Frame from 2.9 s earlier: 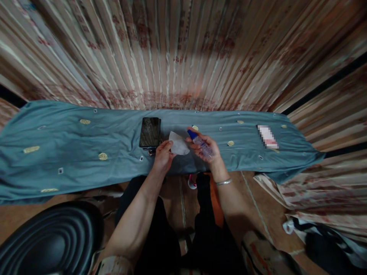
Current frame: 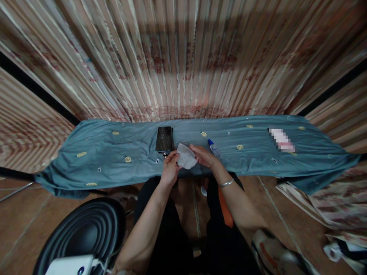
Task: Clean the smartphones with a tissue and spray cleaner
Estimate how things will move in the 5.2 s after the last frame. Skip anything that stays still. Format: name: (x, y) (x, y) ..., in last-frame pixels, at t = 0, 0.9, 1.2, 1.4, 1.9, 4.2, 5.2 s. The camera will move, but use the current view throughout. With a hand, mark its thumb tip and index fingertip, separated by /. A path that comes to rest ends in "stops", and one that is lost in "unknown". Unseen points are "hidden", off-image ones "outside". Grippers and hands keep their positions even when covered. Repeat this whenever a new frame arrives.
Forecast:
white tissue: (186, 157) (183, 148) (193, 146) (191, 147) (184, 145) (193, 139) (179, 137)
black smartphone with cracked screen: (164, 139) (165, 137) (166, 137) (166, 137) (162, 136) (183, 150) (181, 155)
left hand: (182, 154)/(180, 153) (173, 148)/(159, 135) (172, 148)/(160, 134) (171, 146)/(159, 132) (167, 144)/(152, 134) (176, 147)/(185, 146) (175, 146)/(178, 141)
right hand: (187, 146)/(184, 153) (184, 143)/(185, 145) (194, 141)/(196, 143) (192, 143)/(194, 145) (185, 141)/(186, 144) (192, 135)/(190, 139) (179, 147)/(177, 136)

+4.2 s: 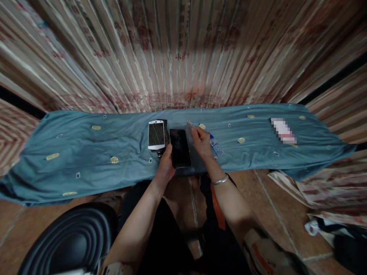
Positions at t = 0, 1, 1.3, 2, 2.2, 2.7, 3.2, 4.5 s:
white tissue: (190, 134) (175, 131) (173, 135) (175, 132) (176, 132) (177, 130) (175, 132) (179, 130)
left hand: (172, 144)/(182, 141) (170, 142)/(173, 136) unknown
right hand: (190, 129)/(188, 134) (175, 143)/(172, 130) (173, 147)/(169, 134) (176, 144)/(172, 130) (177, 142)/(174, 128) (177, 142)/(175, 128) (175, 145)/(171, 130) (180, 141)/(177, 127)

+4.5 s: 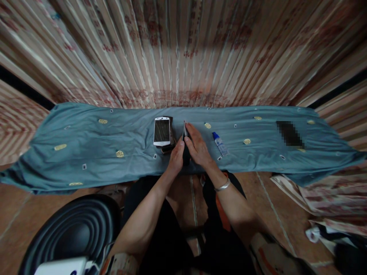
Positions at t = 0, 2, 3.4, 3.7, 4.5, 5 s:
white tissue: (185, 127) (188, 138) hidden (186, 135) (184, 136) (183, 137)
black smartphone with cracked screen: (186, 147) (183, 139) (188, 144) (186, 138) (186, 141) (184, 136)
left hand: (182, 141)/(187, 134) (171, 134)/(180, 130) (186, 141)/(191, 135) (179, 139)/(184, 133) (182, 139)/(186, 133) (176, 138)/(182, 134)
right hand: (186, 138)/(184, 124) (183, 152)/(184, 135) unknown

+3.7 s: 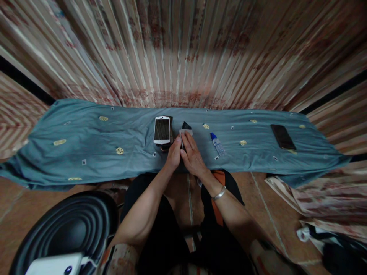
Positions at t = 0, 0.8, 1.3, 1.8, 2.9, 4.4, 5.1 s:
left hand: (178, 137)/(183, 133) (182, 138)/(186, 133) (175, 137)/(181, 134) (185, 140)/(188, 132) (188, 142)/(189, 135) (184, 139)/(189, 134) (182, 139)/(187, 133)

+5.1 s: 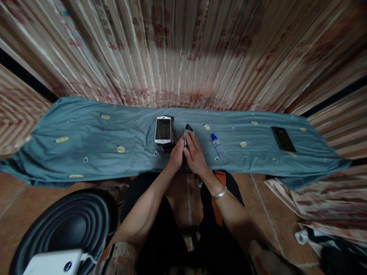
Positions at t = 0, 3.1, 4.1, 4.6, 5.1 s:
white tissue: (188, 134) (178, 145) (176, 142) (173, 147) (177, 142)
black smartphone with cracked screen: (187, 140) (178, 135) (177, 135) (169, 134) (168, 133)
left hand: (182, 139)/(188, 133) (164, 131)/(179, 129) (164, 138)/(177, 134) (153, 134)/(170, 128) (152, 133)/(169, 127)
right hand: (184, 149)/(185, 132) (177, 163)/(172, 148) (174, 160)/(172, 142) (172, 168)/(168, 150) (172, 159)/(172, 142)

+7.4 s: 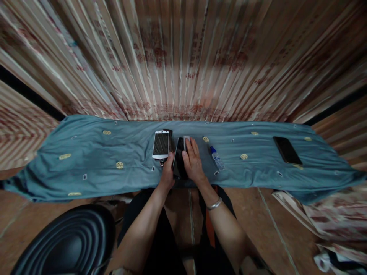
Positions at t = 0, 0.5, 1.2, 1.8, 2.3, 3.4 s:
white tissue: (187, 141) (185, 145) (179, 156) (181, 161) (179, 163) (186, 152)
black smartphone with cracked screen: (181, 157) (177, 154) (171, 150) (173, 149) (174, 149) (189, 149)
right hand: (184, 152)/(186, 138) (183, 155)/(185, 141) (177, 168)/(179, 152) (176, 178)/(181, 158) (169, 184)/(171, 163) (182, 167)/(184, 149)

